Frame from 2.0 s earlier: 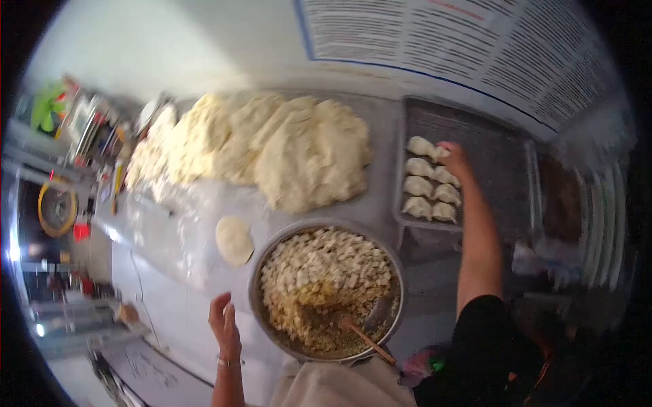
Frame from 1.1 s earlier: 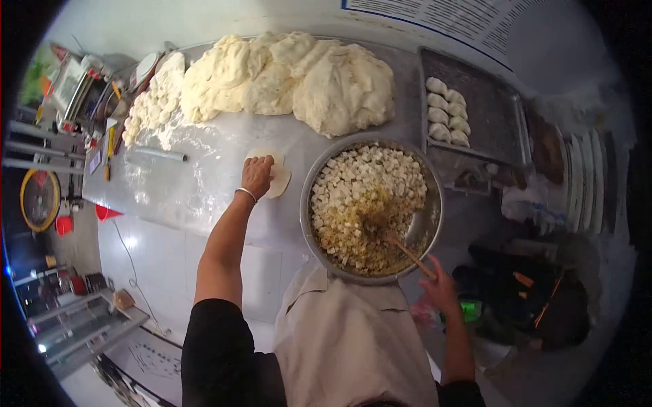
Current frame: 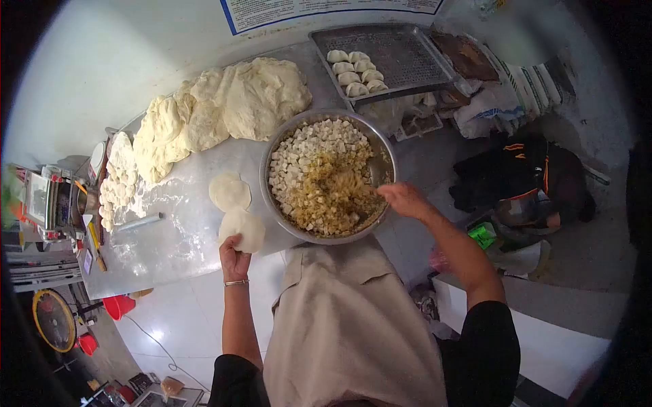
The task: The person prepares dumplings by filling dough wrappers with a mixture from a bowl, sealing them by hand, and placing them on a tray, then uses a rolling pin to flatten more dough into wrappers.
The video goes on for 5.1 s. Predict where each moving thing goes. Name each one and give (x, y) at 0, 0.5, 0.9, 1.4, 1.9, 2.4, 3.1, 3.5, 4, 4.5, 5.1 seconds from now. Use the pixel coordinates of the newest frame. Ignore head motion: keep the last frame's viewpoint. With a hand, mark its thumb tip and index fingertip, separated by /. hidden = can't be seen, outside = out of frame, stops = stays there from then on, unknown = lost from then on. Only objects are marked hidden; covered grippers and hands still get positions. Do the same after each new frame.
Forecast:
wooden spoon: (367, 190) (356, 203) (359, 201) (361, 191) (368, 189) hidden hidden hidden hidden hidden hidden
dumpling wrapper: (242, 231) (269, 223) (314, 202) (333, 182) (300, 178) (335, 184) (358, 187) (356, 190) (358, 202) stops
left hand: (236, 235)/(238, 221) (259, 222)/(263, 212) (296, 192)/(309, 185) (308, 172)/(328, 162) (275, 176)/(291, 160) (303, 176)/(326, 164) (359, 205)/(343, 177) (365, 210)/(349, 178) (369, 223)/(357, 186) (375, 223)/(367, 191) (374, 219)/(369, 180)
right hand: (388, 196)/(381, 192) (376, 209)/(370, 201) (384, 216)/(378, 203) (398, 215)/(385, 198) (397, 205)/(383, 194) (360, 211)/(356, 208) (371, 194)/(372, 169) (379, 198)/(381, 180) (380, 208)/(381, 190) (377, 213)/(376, 194) (373, 204)/(371, 191)

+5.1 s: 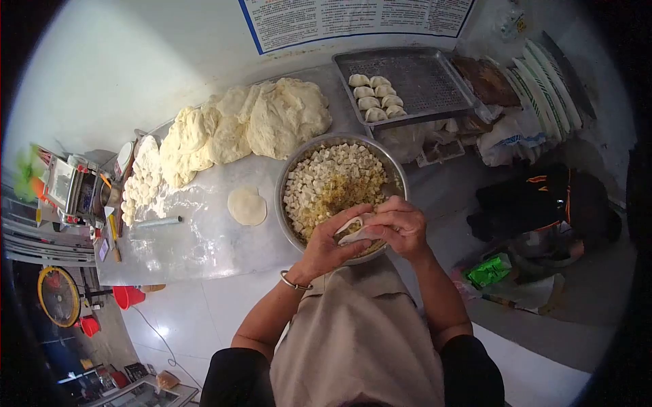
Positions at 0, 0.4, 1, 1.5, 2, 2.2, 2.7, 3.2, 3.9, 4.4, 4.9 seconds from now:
dumpling wrapper: (356, 230) (352, 230) (349, 225) (350, 225) (366, 187) (374, 130) (352, 66) (350, 74) stops
left hand: (370, 245)/(369, 207) (364, 245)/(356, 191) (323, 205)/(349, 202) (341, 209)/(348, 207) (353, 173)/(350, 161) (342, 164)/(331, 149) (262, 240)/(254, 240) (267, 244)/(266, 242) (268, 245)/(268, 243) (246, 209)/(239, 197) (246, 206)/(244, 200)
right hand: (369, 231)/(368, 218) (365, 224)/(359, 216) (354, 230)/(351, 194) (354, 213)/(349, 208) (359, 190)/(355, 175) (371, 133)/(369, 120) (350, 70)/(348, 61) (351, 78)/(346, 71) (357, 85)/(357, 82) (377, 125)/(372, 115) (397, 233)/(391, 216)

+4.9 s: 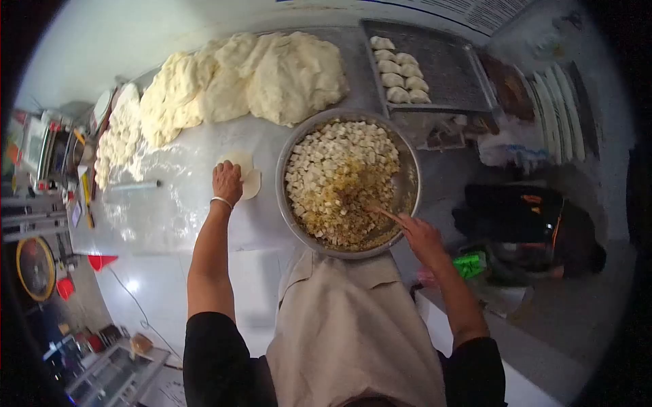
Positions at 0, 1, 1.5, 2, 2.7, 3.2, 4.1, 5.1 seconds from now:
wooden spoon: (387, 214) (367, 218) (373, 213) (384, 214) hidden hidden hidden (399, 230)
dumpling wrapper: (240, 175) (275, 209) (359, 202) (333, 188) (362, 215) (380, 218) (385, 240) (386, 236)
left hand: (238, 177)/(237, 170) (259, 206)/(271, 196) (342, 190)/(363, 183) (314, 180)/(335, 167) (347, 195)/(371, 191) (386, 238)/(376, 202) (393, 252)/(399, 232) (373, 221)/(393, 210)
right hand: (406, 233)/(403, 215) (384, 238)/(380, 229) (398, 250)/(396, 234) (418, 245)/(407, 231) (383, 232)/(385, 225) (414, 240)/(416, 206) (399, 254)/(409, 237) (405, 257)/(407, 211)

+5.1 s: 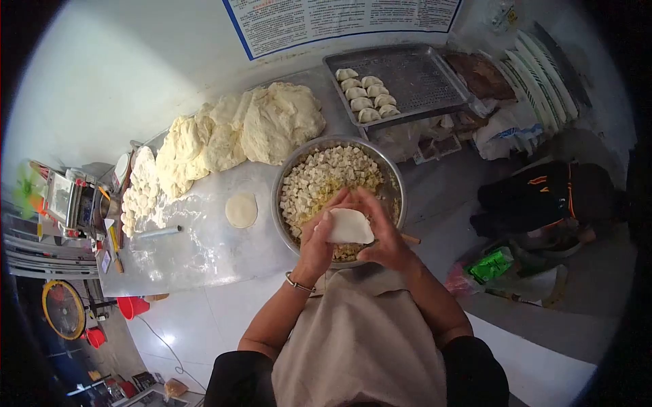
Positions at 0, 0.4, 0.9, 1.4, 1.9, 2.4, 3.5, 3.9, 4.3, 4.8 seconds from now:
wooden spoon: (407, 238) (407, 238) (407, 238) (407, 238) (407, 238) (407, 238) (381, 226) (393, 216) (370, 231) (388, 211)
dumpling wrapper: (348, 226) (352, 229) (356, 216) (371, 111) (339, 60) stops
dumpling wrapper: (241, 211) (241, 211) (241, 211) (241, 211) (241, 211) (241, 211) (241, 209) (223, 214) (237, 241) (276, 240)
left hand: (326, 211)/(348, 203) (343, 216)/(353, 204) (349, 204)/(353, 201) (323, 170)/(316, 157) (269, 273)/(255, 276) (265, 251)/(261, 251) (236, 212)/(230, 211) (212, 213)/(218, 201) (223, 236)/(228, 222) (264, 243)/(271, 231)
right hand: (360, 236)/(358, 199) (359, 223)/(351, 211) (358, 210)/(357, 202) (372, 115)/(368, 109) (341, 63)/(336, 56) (338, 63)/(333, 56) (388, 234)/(386, 222) (408, 224)/(399, 217) (384, 235)/(377, 231) (408, 225)/(397, 215)

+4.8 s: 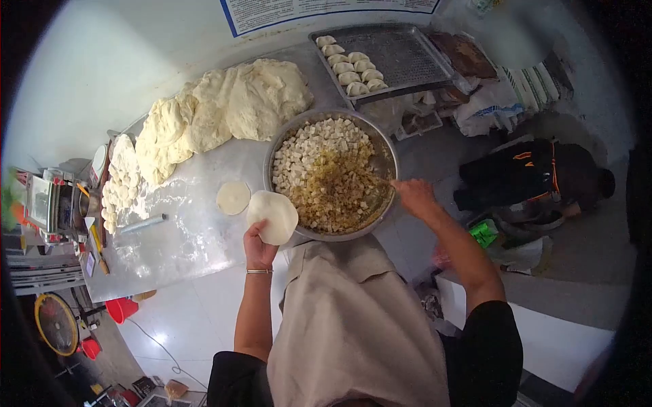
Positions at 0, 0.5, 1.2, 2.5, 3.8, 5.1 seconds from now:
wooden spoon: (381, 182) (354, 206) (353, 204) hidden hidden (389, 205)
dumpling wrapper: (272, 217) (292, 211) (336, 189) (337, 192) (355, 202) (357, 208)
left hand: (262, 220)/(267, 207) (275, 206)/(288, 196) (316, 181)/(334, 171) (352, 203)/(340, 176) (366, 212)/(355, 163) (349, 192)/(355, 185)
right hand: (406, 193)/(394, 184) (370, 214)/(364, 209) (383, 223)/(371, 209) (348, 198)/(347, 187) (372, 195)/(366, 185) (360, 196)/(356, 187)

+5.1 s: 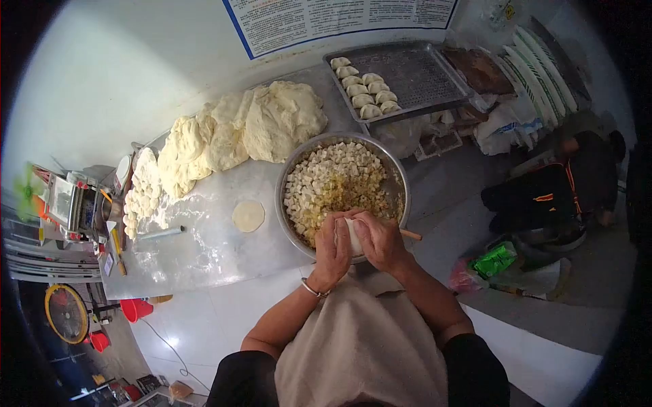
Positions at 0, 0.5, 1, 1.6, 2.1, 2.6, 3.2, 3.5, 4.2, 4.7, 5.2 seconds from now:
wooden spoon: (409, 233) (409, 233) (409, 233) (409, 233) (409, 233) (409, 233) (375, 216) (384, 223) (365, 225) (364, 221) hidden
dumpling wrapper: (354, 236) (358, 210) (387, 90) (362, 69) stops
dumpling wrapper: (248, 216) (248, 216) (248, 216) (248, 216) (248, 216) (253, 215) (249, 227) (276, 235) (328, 223) (338, 214) (332, 214)
left hand: (344, 221)/(351, 214) (347, 199)/(355, 192) (305, 177)/(300, 173) (267, 233)/(261, 237) (248, 221)/(235, 225) (245, 214)/(246, 216) (236, 230)/(240, 218) (258, 234)/(268, 223) (306, 211)/(323, 202) (313, 204)/(333, 195) (307, 202)/(328, 193)
right hand: (355, 225)/(353, 216) (356, 212)/(358, 198) (385, 91)/(381, 85) (362, 72)/(357, 65) (370, 79)/(366, 67) (410, 231)/(402, 208) (401, 221)/(385, 213) (399, 228)/(391, 219) (384, 242)/(379, 229) (393, 242)/(382, 228) (364, 233)/(357, 224)

